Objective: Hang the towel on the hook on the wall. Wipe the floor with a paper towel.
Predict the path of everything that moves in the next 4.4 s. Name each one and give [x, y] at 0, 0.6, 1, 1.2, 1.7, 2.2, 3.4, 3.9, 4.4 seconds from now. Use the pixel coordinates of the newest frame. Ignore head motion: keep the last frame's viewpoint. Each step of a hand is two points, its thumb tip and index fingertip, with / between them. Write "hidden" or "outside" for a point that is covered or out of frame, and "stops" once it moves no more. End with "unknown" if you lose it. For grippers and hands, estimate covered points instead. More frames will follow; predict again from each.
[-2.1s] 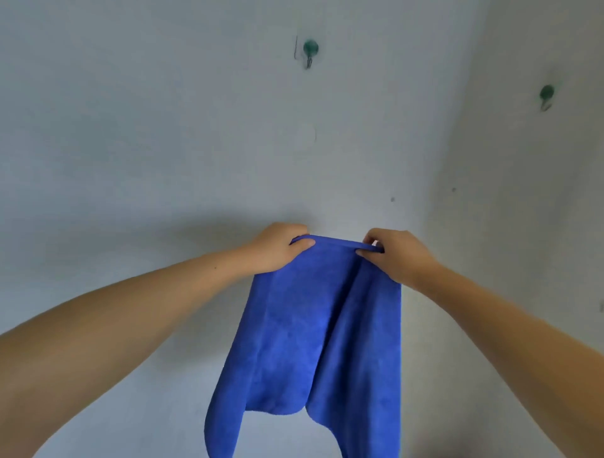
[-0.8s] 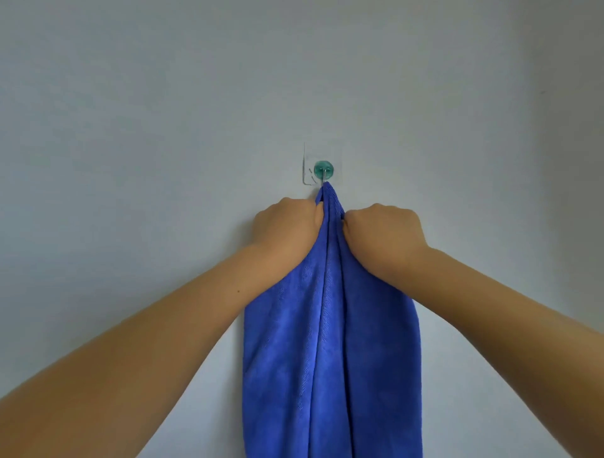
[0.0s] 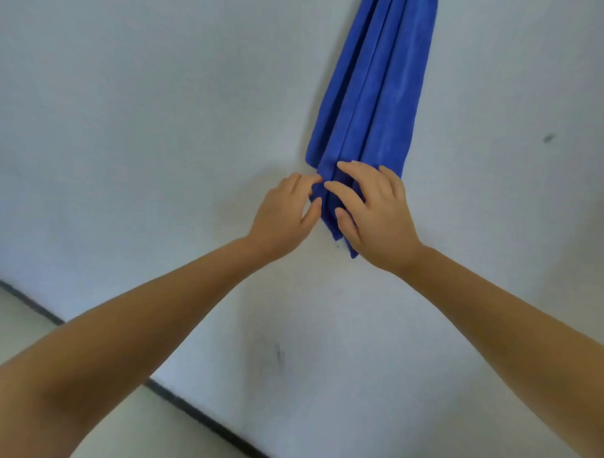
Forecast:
left hand: [319, 200]/[319, 186] outside outside unknown
right hand: [343, 203]/[334, 182] outside outside outside outside outside outside outside outside

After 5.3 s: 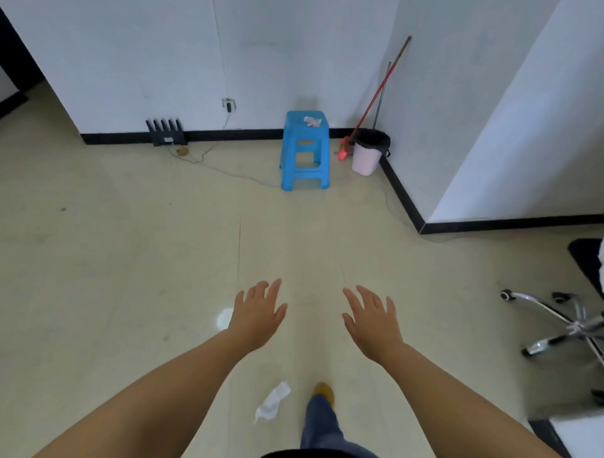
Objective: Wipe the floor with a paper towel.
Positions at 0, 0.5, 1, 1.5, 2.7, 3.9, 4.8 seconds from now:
crumpled white paper towel: [312, 122] [312, 122] [312, 122] [312, 122] [312, 126] [261, 58] [246, 124]
left hand: [284, 301]/[277, 276] [304, 179]/[298, 168] [303, 119]/[300, 114] [312, 98]/[305, 105] [301, 130]/[299, 130] [240, 64]/[232, 65] [296, 137]/[285, 146]
right hand: [346, 310]/[347, 285] [344, 181]/[344, 170] [333, 123]/[334, 117] [333, 105]/[334, 104] [309, 126]/[310, 123] [262, 55]/[258, 53] [249, 112]/[241, 115]

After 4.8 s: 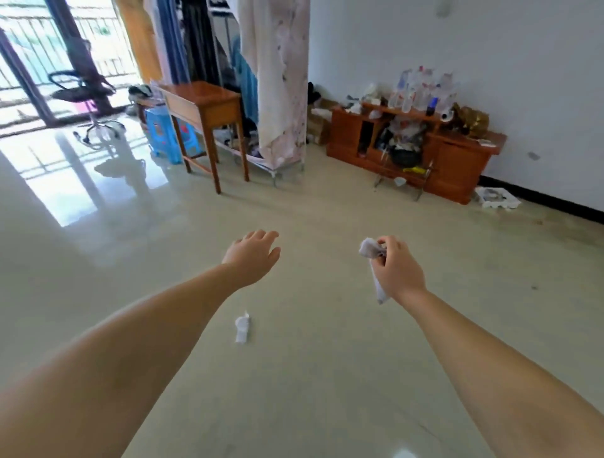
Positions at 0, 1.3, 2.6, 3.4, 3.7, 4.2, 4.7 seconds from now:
crumpled white paper towel: [375, 260] [142, 165] outside outside outside outside outside
left hand: [279, 246]/[276, 231] [81, 177]/[72, 174] outside outside outside outside outside
right hand: [380, 256]/[378, 247] [138, 157]/[137, 156] outside outside outside outside outside

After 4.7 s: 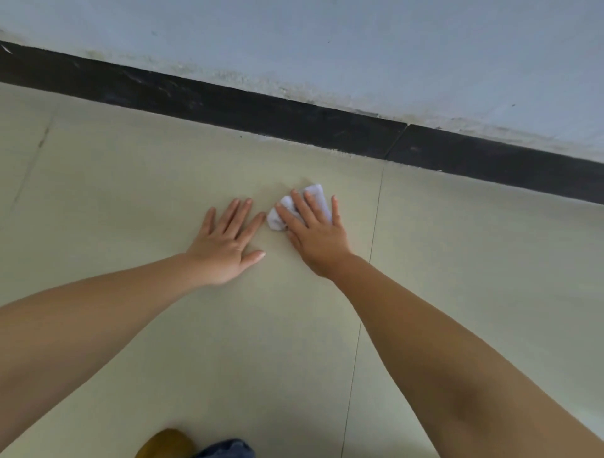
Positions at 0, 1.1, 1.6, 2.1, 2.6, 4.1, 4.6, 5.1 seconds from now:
crumpled white paper towel: [298, 206] [507, 255] [275, 277] [344, 247] [261, 181] [115, 153] [64, 176] outside
left hand: [265, 248]/[258, 208] [264, 250]/[258, 209] [237, 234]/[243, 208] [169, 261]/[167, 234] [170, 260]/[170, 235] [120, 323]/[113, 301] [128, 326]/[116, 299] [134, 328]/[125, 305]
right hand: [292, 228]/[283, 201] [477, 261]/[497, 238] [266, 318]/[256, 292] [310, 260]/[324, 232] [253, 208]/[250, 181] [97, 183]/[94, 157] [65, 201]/[51, 184] [13, 322]/outside

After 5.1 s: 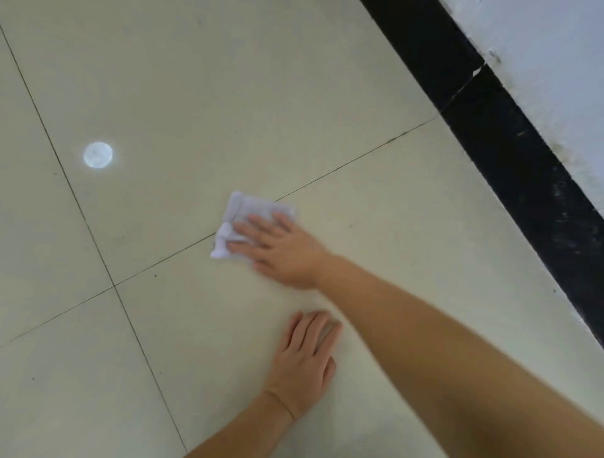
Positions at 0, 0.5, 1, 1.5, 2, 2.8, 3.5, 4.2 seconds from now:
crumpled white paper towel: [251, 223] [380, 232] [443, 252] outside [353, 347] [556, 388] outside outside
left hand: [328, 355]/[334, 327] [328, 350]/[337, 318] [322, 322]/[334, 297] [406, 280]/[404, 263] [409, 282]/[417, 264] [476, 384]/[474, 356] [504, 388]/[491, 347] outside
right hand: [257, 258]/[234, 236] [362, 269]/[356, 243] [400, 267]/[415, 238] outside/[522, 441] [333, 397]/[330, 357] [523, 389]/[542, 363] outside outside

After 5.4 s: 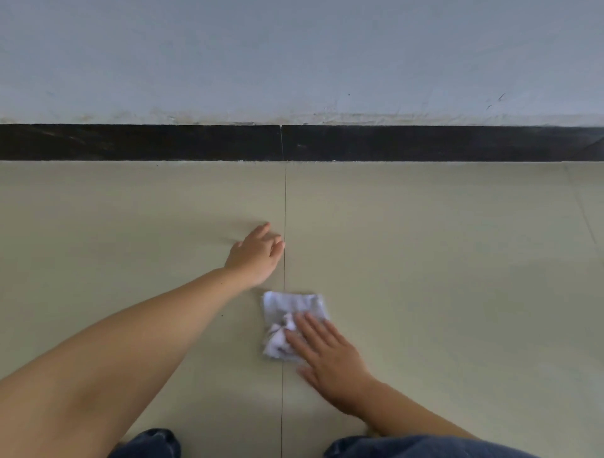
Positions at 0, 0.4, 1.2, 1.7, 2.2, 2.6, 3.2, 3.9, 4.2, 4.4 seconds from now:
crumpled white paper towel: [293, 323] [388, 254] [273, 211] [476, 207] [342, 260] [480, 229] [478, 232] [373, 290] [470, 222] [496, 206]
left hand: [280, 241]/[279, 236] [288, 261]/[280, 228] [281, 274]/[271, 242] [278, 271]/[268, 248] [313, 266]/[307, 247] [341, 263]/[335, 229] [341, 264]/[334, 229] [342, 263]/[336, 228] [372, 281]/[360, 251] [384, 304]/[367, 282]
right hand: [302, 362]/[297, 327] [363, 251]/[379, 231] [271, 221]/[265, 195] [458, 211]/[468, 199] [332, 277]/[326, 261] [468, 242]/[474, 226] [463, 239]/[470, 223] [369, 315]/[357, 291] [467, 239]/[456, 214] [480, 214]/[483, 193]

